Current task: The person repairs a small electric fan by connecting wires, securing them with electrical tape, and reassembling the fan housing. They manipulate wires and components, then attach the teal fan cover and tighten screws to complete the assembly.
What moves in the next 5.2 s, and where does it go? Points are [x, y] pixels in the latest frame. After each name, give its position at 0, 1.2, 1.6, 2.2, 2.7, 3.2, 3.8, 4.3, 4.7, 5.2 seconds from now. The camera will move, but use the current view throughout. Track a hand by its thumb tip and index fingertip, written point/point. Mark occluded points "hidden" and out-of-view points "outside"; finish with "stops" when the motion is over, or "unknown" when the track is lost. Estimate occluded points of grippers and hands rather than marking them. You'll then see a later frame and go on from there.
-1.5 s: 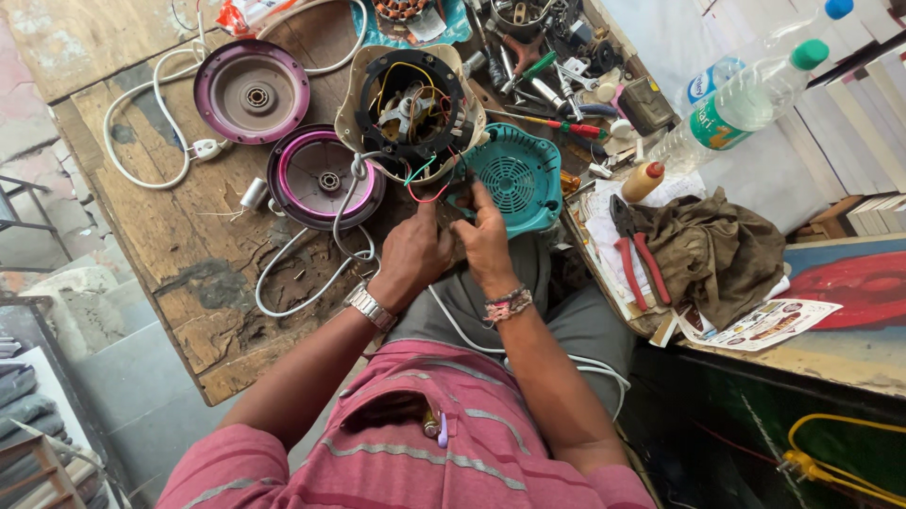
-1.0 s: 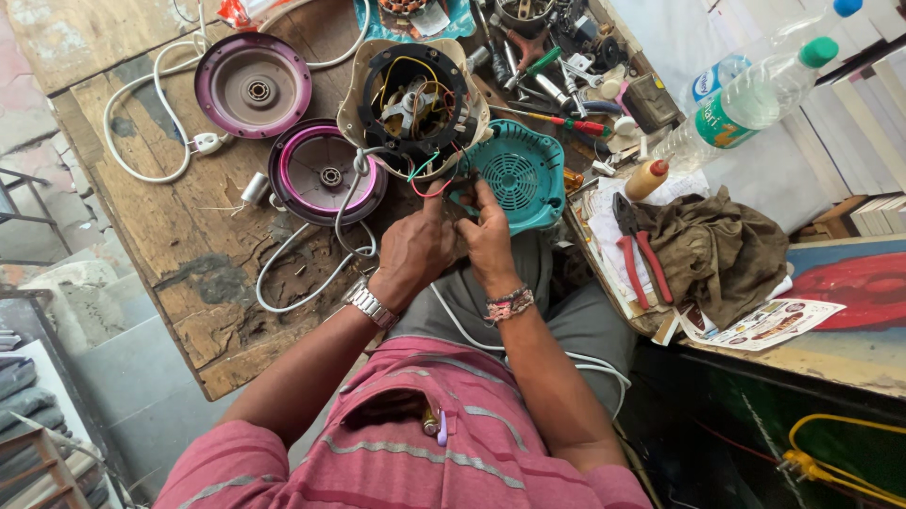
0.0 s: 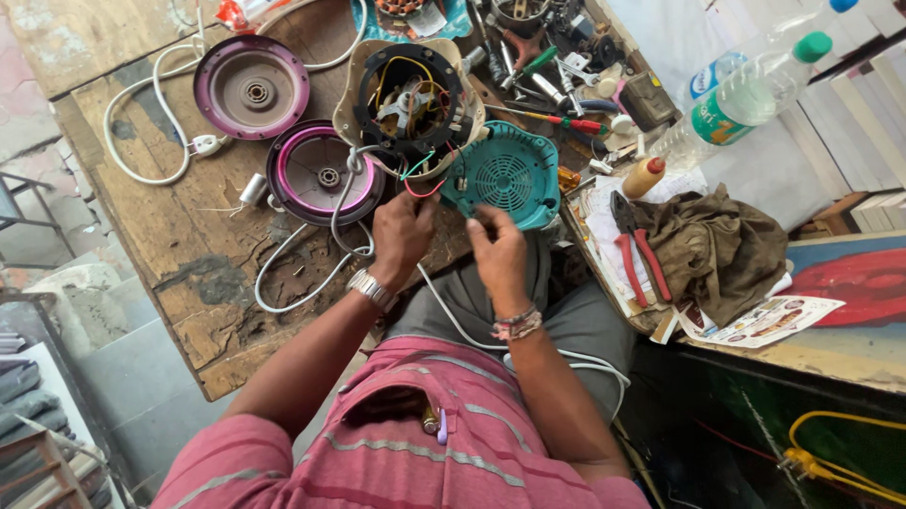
white power cord with plug: [351, 252] [351, 252] [351, 252] [351, 252] [351, 252] [351, 252] [351, 252] [351, 252] [377, 266] [371, 263]
left hand: [434, 198]/[431, 203] [437, 210]/[436, 207] [435, 195]/[438, 205] [438, 211]/[433, 211] [435, 198]/[431, 194] [430, 206]/[427, 195] [436, 207]/[437, 195] [454, 243]/[449, 211] [381, 203]/[368, 187] [360, 166]/[359, 156]
right hand: [472, 223]/[482, 206] [448, 180]/[443, 200] [451, 188]/[447, 199] [448, 197]/[444, 208] [447, 184]/[439, 190] [448, 192]/[445, 195] [451, 196]/[440, 197] [446, 181]/[440, 181] [485, 238]/[473, 234] [508, 232]/[508, 226]

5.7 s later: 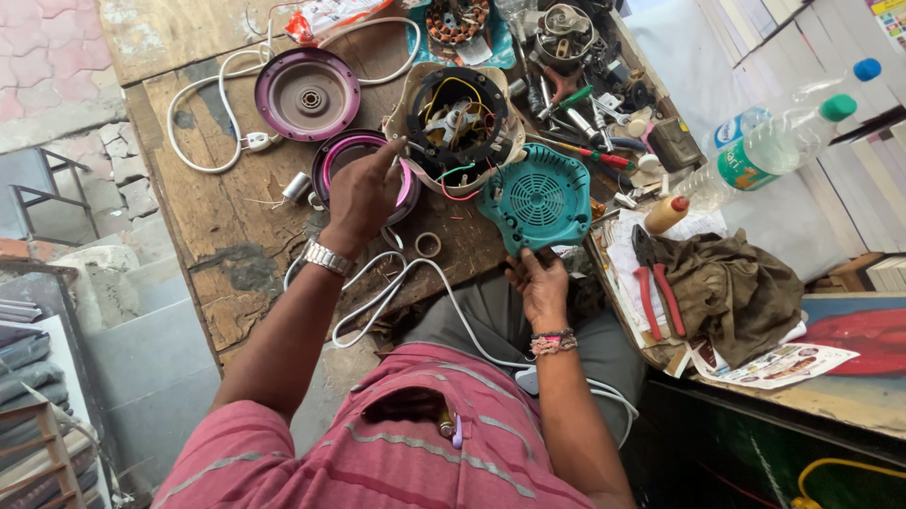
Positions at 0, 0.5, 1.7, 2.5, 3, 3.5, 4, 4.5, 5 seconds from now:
left hand: [399, 169]/[406, 142] [405, 154]/[402, 140] [446, 193]/[450, 182] [450, 183]/[447, 188] [417, 169]/[413, 157] [431, 178]/[405, 149] [434, 181]/[409, 135] [434, 182]/[405, 132] [432, 181]/[413, 158]
right hand: [523, 246]/[529, 241] [533, 251]/[547, 244] [480, 182]/[476, 174] [483, 192]/[474, 166] [475, 199]/[467, 187] [488, 201]/[476, 169] [469, 197]/[471, 185] [460, 194]/[467, 182] [458, 189]/[464, 179]

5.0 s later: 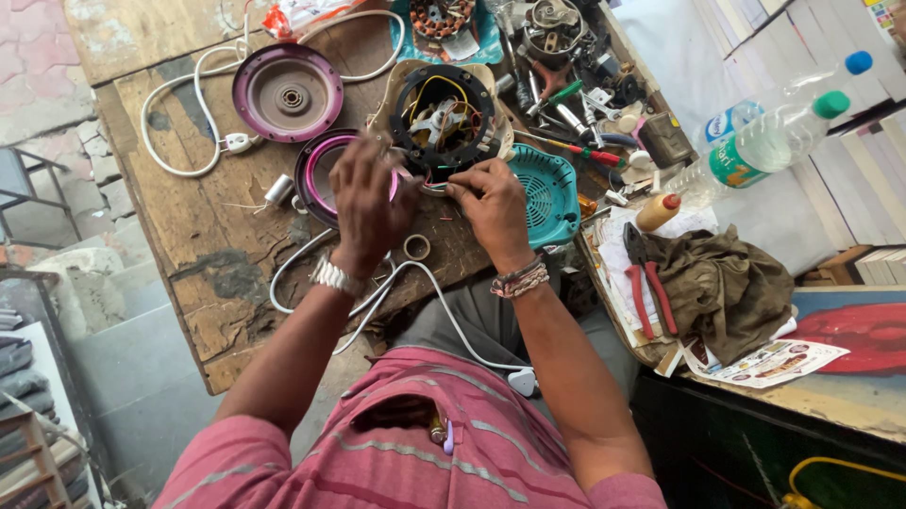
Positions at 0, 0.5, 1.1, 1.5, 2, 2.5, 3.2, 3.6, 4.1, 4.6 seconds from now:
red and green wires: [437, 187] [437, 183] [449, 177] [454, 176] [446, 173] stops
white power cord with plug: [394, 269] [394, 269] [418, 264] [412, 264] [400, 267] [401, 266] [394, 267] stops
left hand: [420, 181]/[400, 157] [449, 225]/[444, 189] [437, 202]/[434, 183] [440, 194]/[440, 188] [441, 189]/[440, 181] [434, 203]/[431, 182] [442, 207]/[432, 192] [388, 173]/[375, 151] [395, 145]/[385, 146] [387, 157]/[392, 136]
right hand: [447, 188]/[453, 178] [450, 185]/[455, 178] [477, 184]/[487, 182] [471, 174]/[473, 167] [470, 199]/[457, 178] [467, 194]/[451, 176] [463, 191]/[458, 184] stops

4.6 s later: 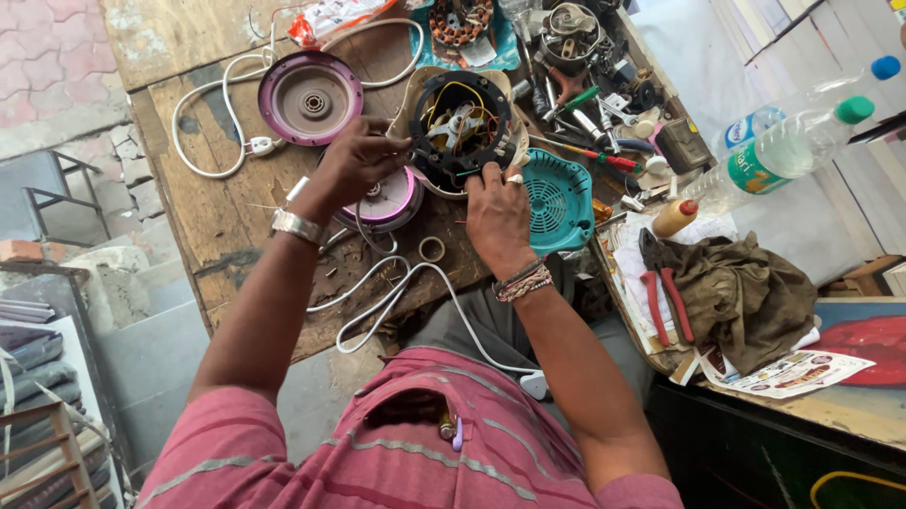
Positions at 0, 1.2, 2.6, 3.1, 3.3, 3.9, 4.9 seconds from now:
teal vented plastic cover: [549, 202] [549, 202] [616, 146] [495, 109] [495, 113] [496, 81] [465, 105]
beige motor housing with black ring: [462, 124] [462, 128] [461, 128] [446, 140] [441, 140] [450, 134] [452, 160]
left hand: [404, 161]/[409, 140] [414, 167]/[418, 149] [415, 165]/[405, 106] [418, 162]/[396, 81] [418, 167]/[399, 90] [413, 165]/[393, 91] [428, 156]/[390, 86]
right hand: [479, 196]/[479, 192] [545, 219]/[538, 197] [591, 171]/[643, 137] [412, 120]/[420, 64] [522, 179]/[536, 115] [518, 154]/[533, 112] [498, 178]/[485, 164]

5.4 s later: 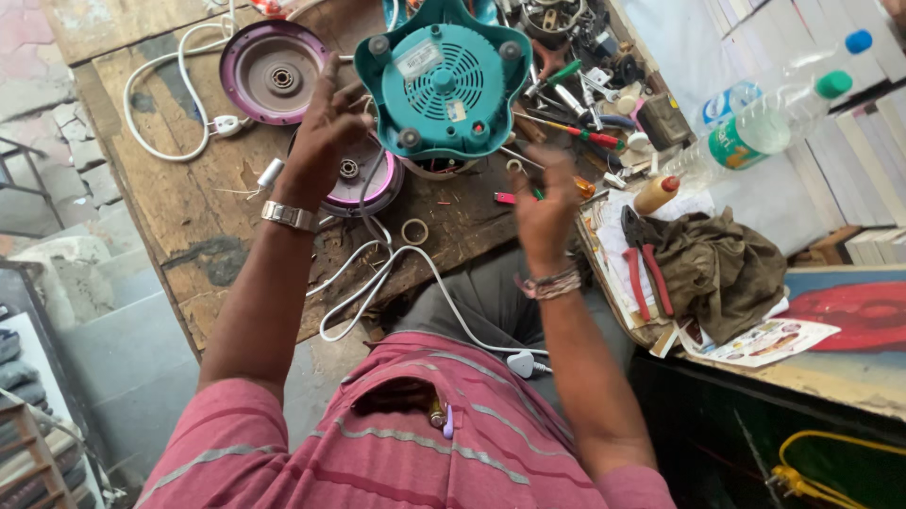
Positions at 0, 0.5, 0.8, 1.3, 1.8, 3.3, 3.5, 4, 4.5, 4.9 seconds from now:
left hand: [362, 129]/[330, 55] [355, 60]/[363, 67] [345, 57]/[361, 52] [354, 50]/[366, 46] [359, 54]/[368, 45] [361, 63]/[361, 40] [367, 62]/[366, 32] [366, 44]/[350, 21] [393, 166]/[386, 132] [373, 160]/[392, 131]
right hand: [508, 169]/[525, 148] [479, 168]/[486, 158] [477, 165]/[470, 150] [436, 187]/[453, 143] [482, 179]/[483, 160] [478, 168]/[484, 123] [480, 169]/[489, 124] [483, 169]/[495, 112] [477, 158]/[474, 125] [470, 149]/[475, 134]

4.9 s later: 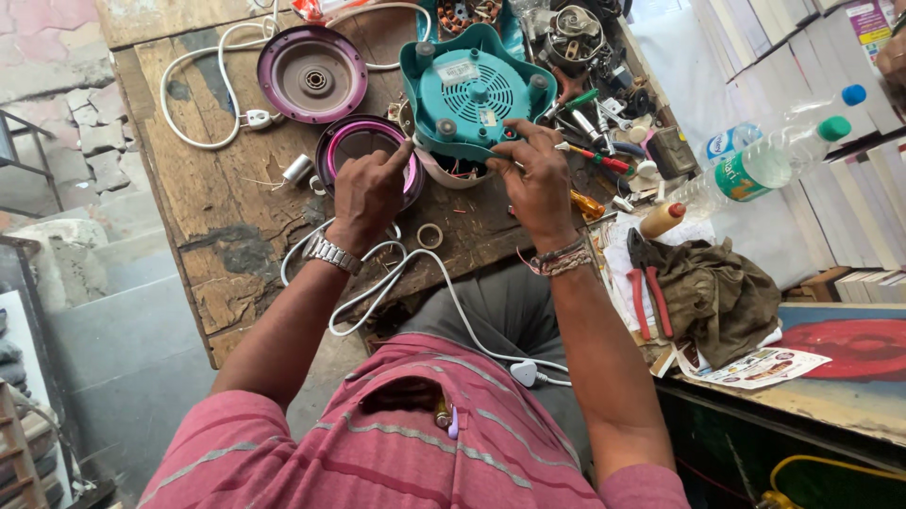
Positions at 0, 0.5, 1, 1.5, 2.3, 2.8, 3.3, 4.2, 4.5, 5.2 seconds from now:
left hand: [392, 166]/[413, 139] [395, 159]/[404, 132] [386, 159]/[417, 130] [414, 146]/[410, 143] [410, 149]/[406, 141] [413, 149]/[409, 140] [416, 147]/[408, 141] [420, 146]/[391, 74] [415, 145]/[382, 75] [412, 147]/[377, 78]
right hand: [489, 163]/[495, 148] [492, 157]/[501, 143] [487, 168]/[493, 155] [488, 169]/[496, 155] [506, 174]/[511, 166] [511, 164]/[515, 156] [516, 165]/[516, 159] [495, 175]/[503, 148] [511, 162]/[517, 112] [506, 158]/[521, 148]

